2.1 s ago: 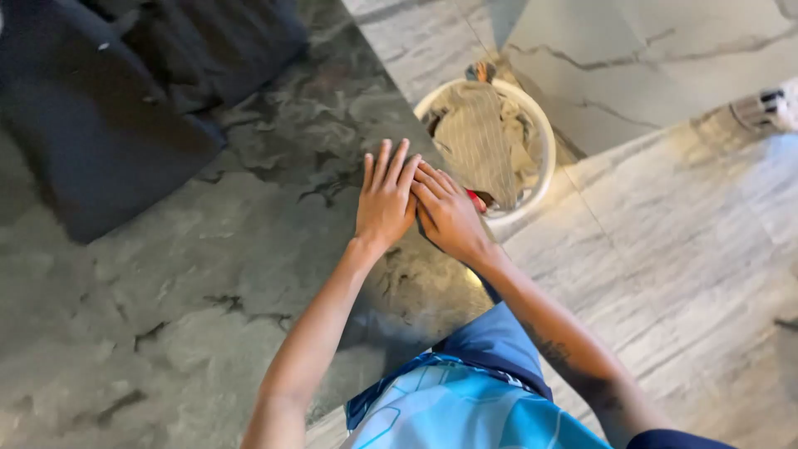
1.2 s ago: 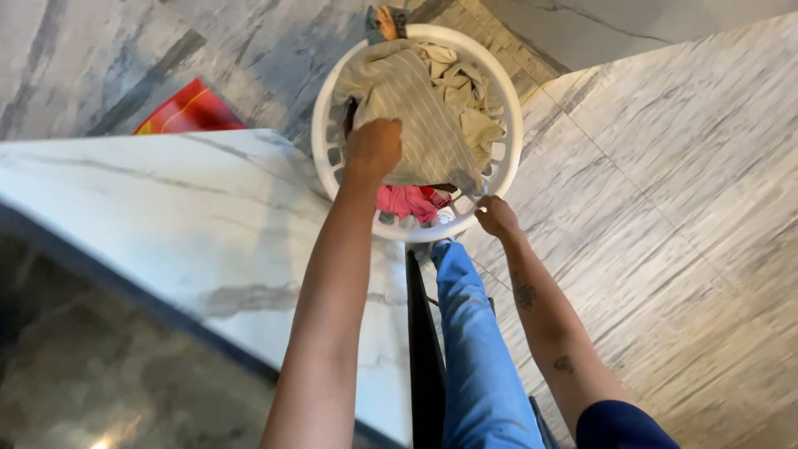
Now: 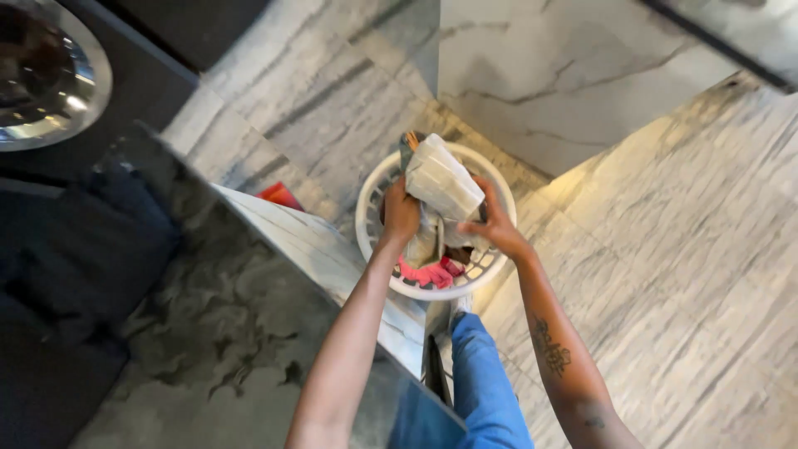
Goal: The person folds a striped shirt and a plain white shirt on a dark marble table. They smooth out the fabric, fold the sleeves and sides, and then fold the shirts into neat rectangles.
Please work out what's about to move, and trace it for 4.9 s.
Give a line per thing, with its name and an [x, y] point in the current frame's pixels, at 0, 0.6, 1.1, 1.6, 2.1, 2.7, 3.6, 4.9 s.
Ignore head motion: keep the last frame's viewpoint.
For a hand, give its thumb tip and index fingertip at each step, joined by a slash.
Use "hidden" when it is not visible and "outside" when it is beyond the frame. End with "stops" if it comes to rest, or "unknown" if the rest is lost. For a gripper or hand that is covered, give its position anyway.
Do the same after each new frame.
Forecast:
beige striped shirt: [439, 190] outside outside outside outside outside outside outside
left hand: [414, 188]/[420, 165] outside outside outside outside outside outside outside
right hand: [453, 228]/[468, 177] outside outside/[228, 443] outside/[218, 421] [226, 410]/[196, 396] outside outside [285, 385]/[285, 379]

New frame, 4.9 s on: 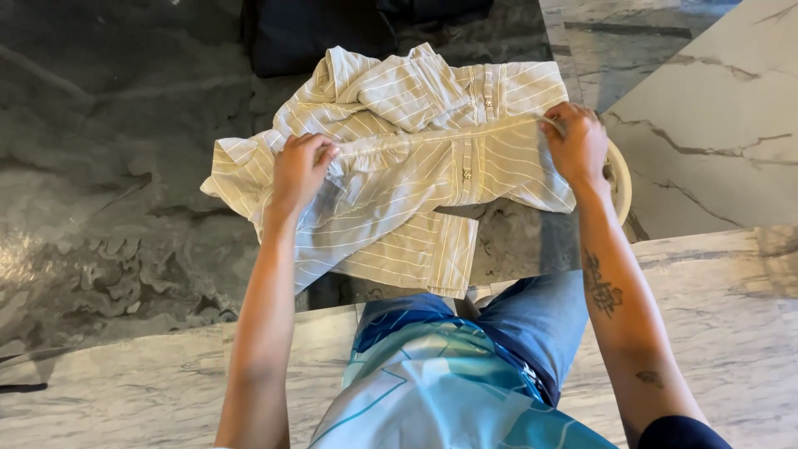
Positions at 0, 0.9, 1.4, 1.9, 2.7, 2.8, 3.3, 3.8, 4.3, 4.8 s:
beige striped shirt: [405, 162] [407, 163] [403, 165] [422, 185] [402, 182] [396, 182] [387, 176] [384, 176] [393, 172] [401, 178]
left hand: [339, 152]/[333, 150] [333, 211]/[331, 208] [399, 263]/[406, 256] [291, 319]/[305, 307] [239, 199]/[215, 180] [234, 205]/[206, 181] [207, 212]/[201, 185] [193, 199]/[193, 211] [189, 197]/[194, 186] [216, 181]/[225, 175]
right hand: [541, 125]/[548, 118] [580, 149]/[584, 154] [598, 136]/[602, 141] [591, 201]/[601, 190] [361, 186]/[360, 175] [368, 179]/[362, 172] [244, 191]/[236, 173] [229, 200]/[242, 205] [232, 206]/[237, 182] [234, 195]/[234, 152]

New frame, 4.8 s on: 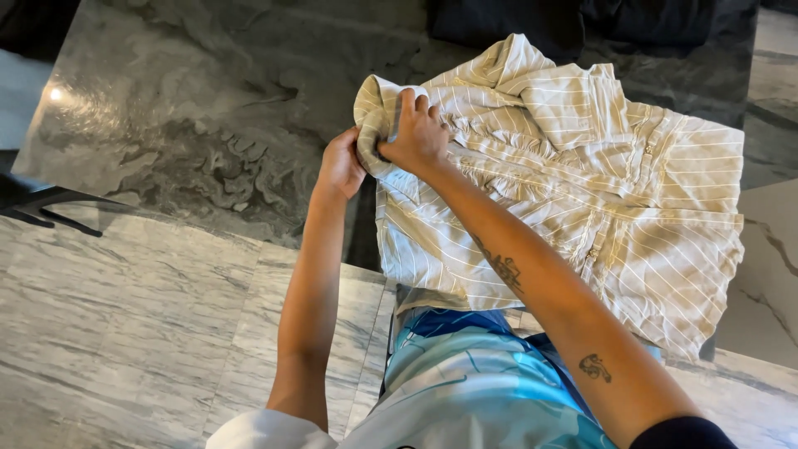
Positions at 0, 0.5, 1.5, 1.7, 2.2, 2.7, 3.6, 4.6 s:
beige striped shirt: [549, 193] [559, 198] [556, 200] [558, 200] [560, 198] [560, 199] [558, 192] [564, 200]
left hand: [364, 124]/[373, 121] [373, 107]/[367, 101] [370, 98]/[378, 94] [381, 91]/[389, 93] [377, 83]/[387, 89] [364, 117]/[365, 115] [402, 153]/[403, 145] [406, 113]/[390, 84]
right hand: [381, 145]/[401, 105] [429, 109]/[430, 99] [408, 114]/[416, 97] [436, 85]/[432, 88] [429, 123]/[437, 101] [447, 88]/[456, 79] [558, 146]/[558, 136] [615, 172]/[634, 165]

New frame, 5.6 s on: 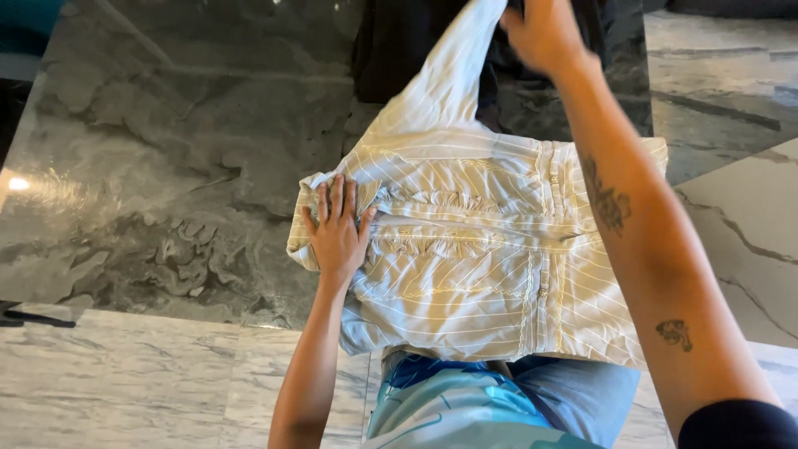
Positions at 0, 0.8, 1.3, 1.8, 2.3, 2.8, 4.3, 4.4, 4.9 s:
beige striped shirt: [474, 237] [488, 238] [495, 241] [485, 238] [495, 239] stops
left hand: [374, 209]/[351, 179] [375, 208]/[359, 177] [367, 204]/[353, 180] [359, 201]/[346, 178] [360, 202]/[345, 182] [372, 234]/[356, 206] [362, 208]/[352, 189] [412, 230]/[407, 209] [441, 269]/[441, 234]

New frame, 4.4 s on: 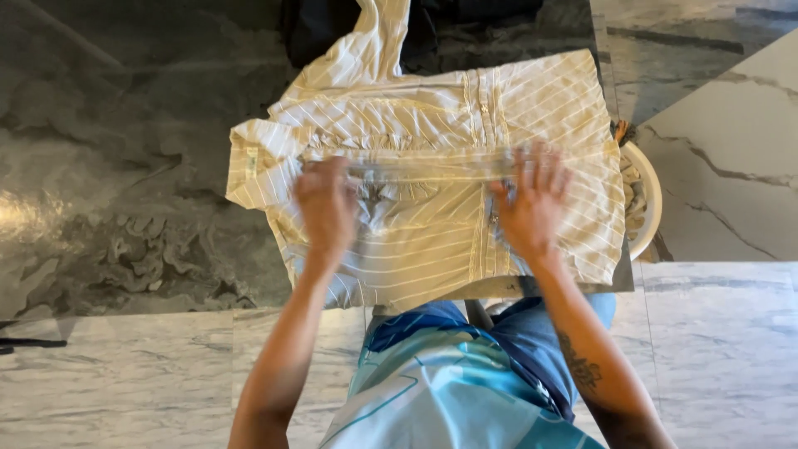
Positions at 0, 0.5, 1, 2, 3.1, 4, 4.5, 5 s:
beige striped shirt: [436, 177] [435, 178] [434, 183] [428, 185] outside [421, 179] [419, 183] [420, 176]
left hand: [351, 179]/[342, 158] [387, 215]/[382, 181] [343, 213]/[345, 195] [323, 292]/[329, 273] outside [336, 133]/[319, 117] [318, 113]/[295, 109] outside
right hand: [492, 183]/[514, 149] [480, 201]/[489, 163] [503, 194]/[504, 167] [539, 239]/[540, 219] [726, 384]/[661, 347] [526, 124]/[541, 109] [578, 76]/[579, 82] [553, 83]/[572, 88]

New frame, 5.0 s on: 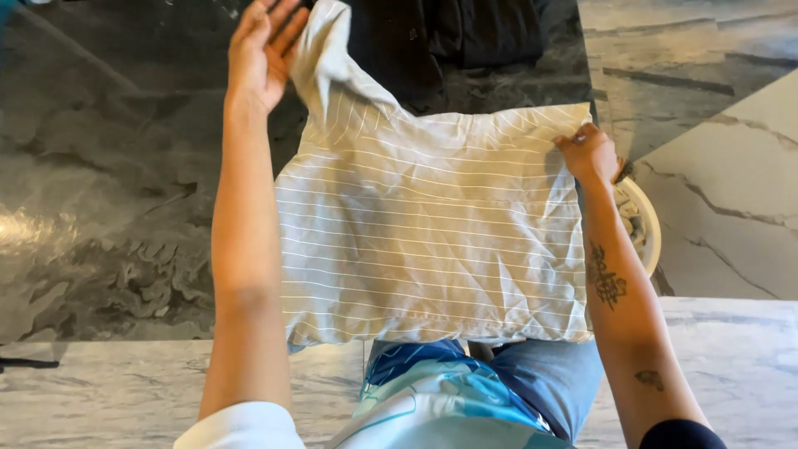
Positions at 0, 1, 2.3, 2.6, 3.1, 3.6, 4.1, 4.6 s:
beige striped shirt: [430, 224] [423, 259] [429, 212] [421, 236] [428, 238] [424, 221] [426, 241] [423, 240]
left hand: [269, 24]/[277, 12] [251, 128]/[243, 157] [275, 113]/[280, 115] [179, 160]/[175, 163] [311, 133]/[316, 114] [310, 104]/[344, 87] [302, 120]/[302, 116] [273, 55]/[269, 50]
right hand: [558, 140]/[576, 145] [610, 157]/[619, 133] [583, 140]/[584, 131] [638, 179]/[637, 182] [567, 137]/[577, 123] [554, 125]/[569, 119] [554, 128]/[563, 128] [546, 121]/[561, 125]

